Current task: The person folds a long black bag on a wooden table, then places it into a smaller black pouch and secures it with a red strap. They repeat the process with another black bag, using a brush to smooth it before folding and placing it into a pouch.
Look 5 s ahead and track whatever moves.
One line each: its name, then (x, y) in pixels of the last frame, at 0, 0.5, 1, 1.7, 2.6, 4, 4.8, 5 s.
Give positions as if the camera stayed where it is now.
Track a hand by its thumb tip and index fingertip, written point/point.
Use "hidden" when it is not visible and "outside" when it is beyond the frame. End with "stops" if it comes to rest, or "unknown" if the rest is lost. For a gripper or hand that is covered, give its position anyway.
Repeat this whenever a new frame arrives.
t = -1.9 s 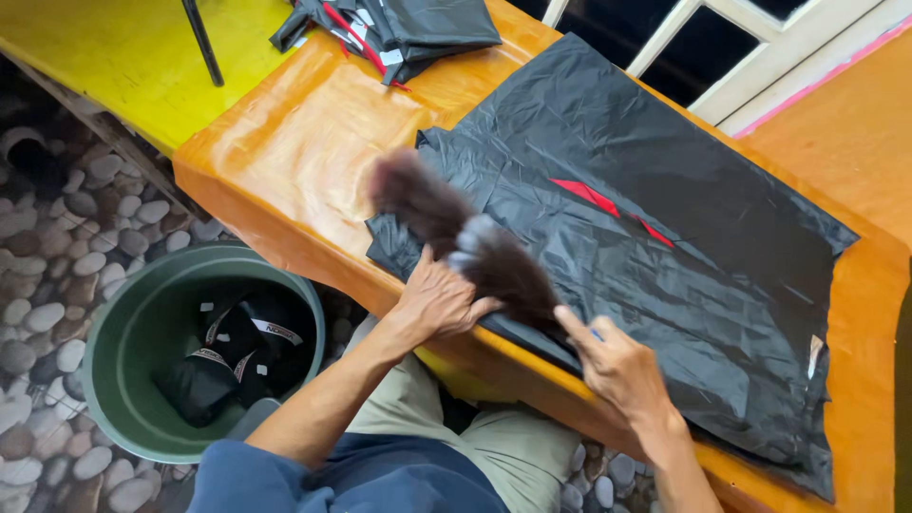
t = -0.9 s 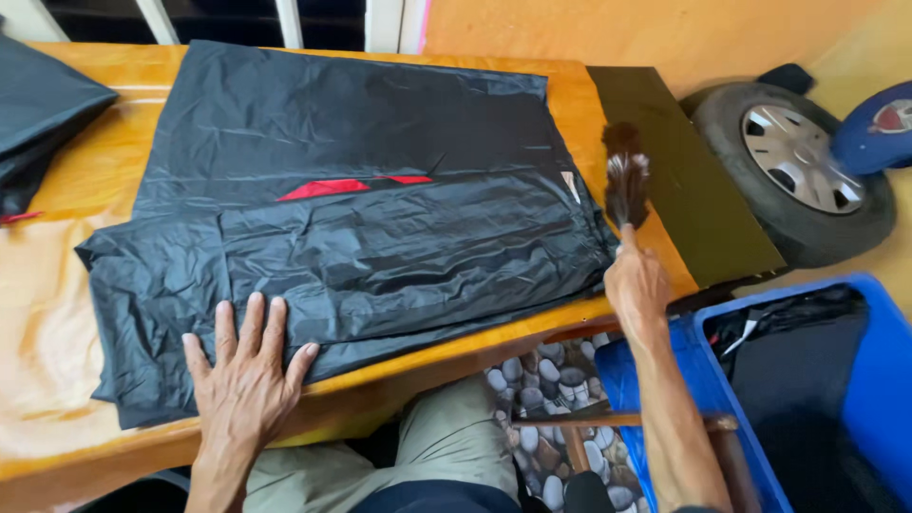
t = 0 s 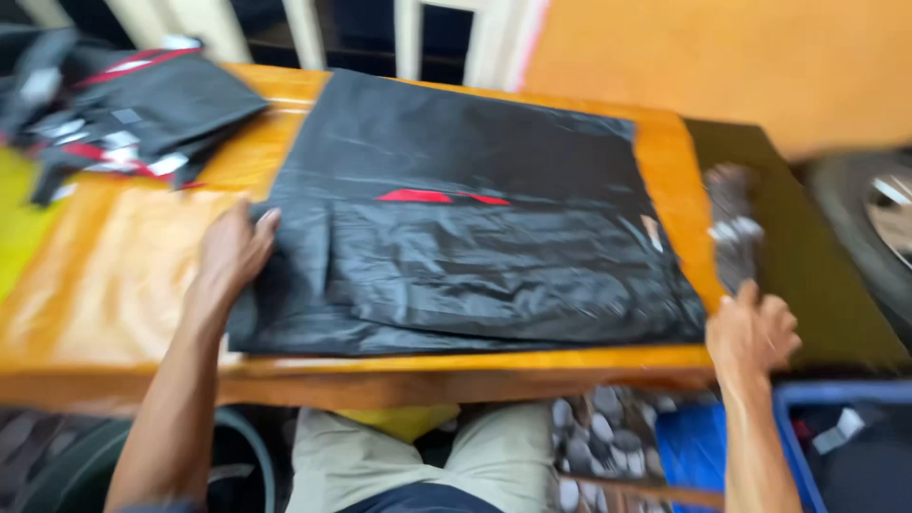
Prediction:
long black bag: (463, 228) (475, 231) (467, 234) (454, 232) (449, 243) (466, 226) (480, 241) (479, 241)
feather duster with blue handle: (735, 245) (754, 268) stops
left hand: (281, 215)/(260, 215) (327, 189)/(311, 186) (321, 195)/(305, 196) (251, 264)/(236, 234) (254, 263)/(233, 230) (264, 248)/(253, 232) (292, 228)/(267, 240) (283, 235)/(267, 236)
right hand: (723, 303)/(740, 297) (667, 289)/(687, 304) (658, 299)/(676, 310) (658, 303)/(680, 297) (650, 223)/(651, 228) (615, 304)/(644, 280) (681, 330)/(714, 336) (683, 319)/(712, 316)

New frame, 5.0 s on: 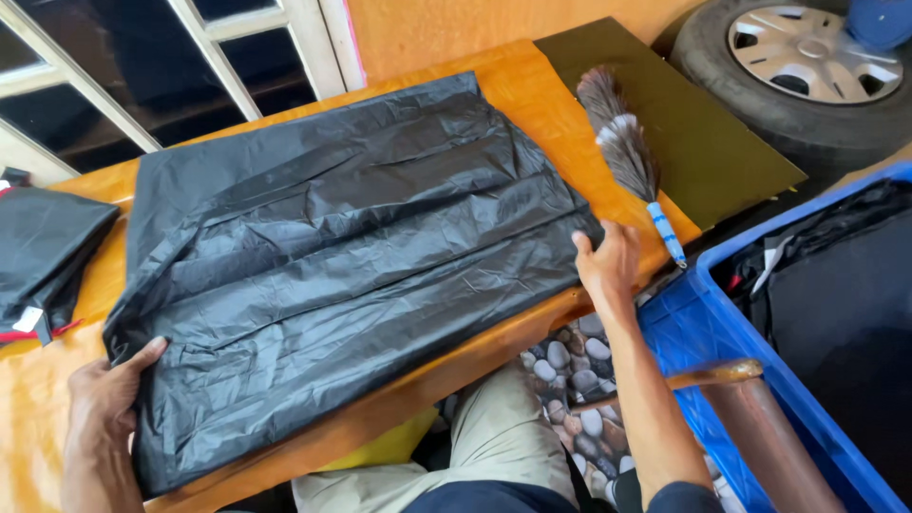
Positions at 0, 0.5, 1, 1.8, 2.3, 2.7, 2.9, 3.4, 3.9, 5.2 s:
long black bag: (349, 259) (330, 257) (322, 258) (325, 263) (323, 250) (325, 244) (325, 242) (333, 227) (342, 250) (330, 245)
left hand: (164, 342)/(151, 349) (157, 344)/(139, 355) (153, 349)/(138, 364) (428, 263)/(425, 234) (450, 226)/(435, 199) (472, 257)/(463, 206) (475, 274)/(464, 207) (475, 283)/(465, 204) (482, 299)/(471, 249) (371, 351)/(354, 300)
right hand: (579, 236)/(603, 221) (590, 231)/(596, 212) (474, 234)/(489, 199) (492, 239)/(529, 195) (491, 239)/(533, 202) (493, 240)/(534, 204) (485, 238)/(526, 192) (526, 231)/(549, 199) (527, 230)/(546, 198) (527, 233)/(554, 202)

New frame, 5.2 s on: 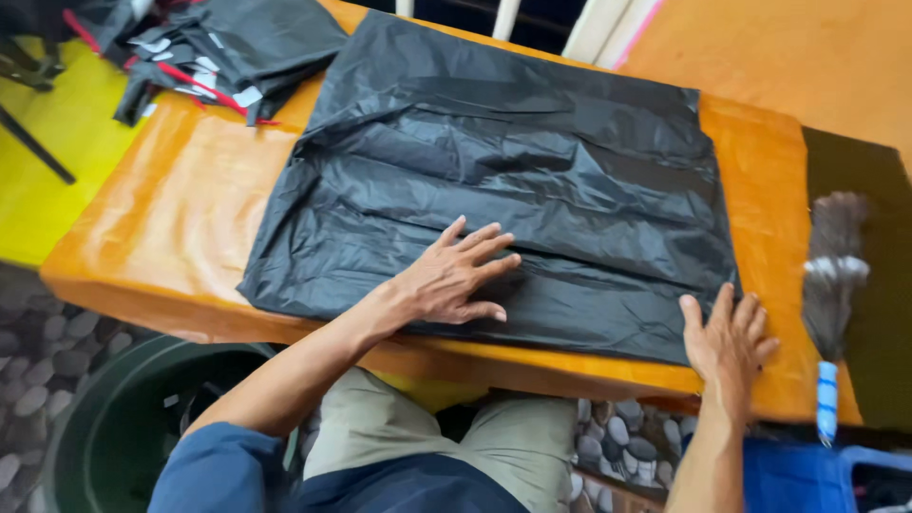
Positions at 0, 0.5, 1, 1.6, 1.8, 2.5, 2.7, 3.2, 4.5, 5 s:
long black bag: (506, 192) (530, 187) (566, 179) (510, 182) (498, 184) (495, 200) (503, 193) (512, 209) (511, 197) (499, 200)
left hand: (499, 312)/(508, 258) (501, 339)/(534, 271) (501, 335)/(537, 269) (501, 336)/(535, 269) (500, 331)/(533, 264) (505, 338)/(522, 265) (499, 303)/(500, 235) (350, 197)/(323, 170) (321, 108)/(357, 117) (476, 172)/(475, 158)
right hand: (686, 296)/(728, 285) (626, 288)/(680, 237) (631, 302)/(655, 251) (753, 326)/(794, 291) (640, 341)/(656, 277) (571, 276)/(605, 237) (584, 275)/(619, 244) (582, 276)/(619, 241) (584, 274)/(621, 244) (591, 274)/(630, 243)

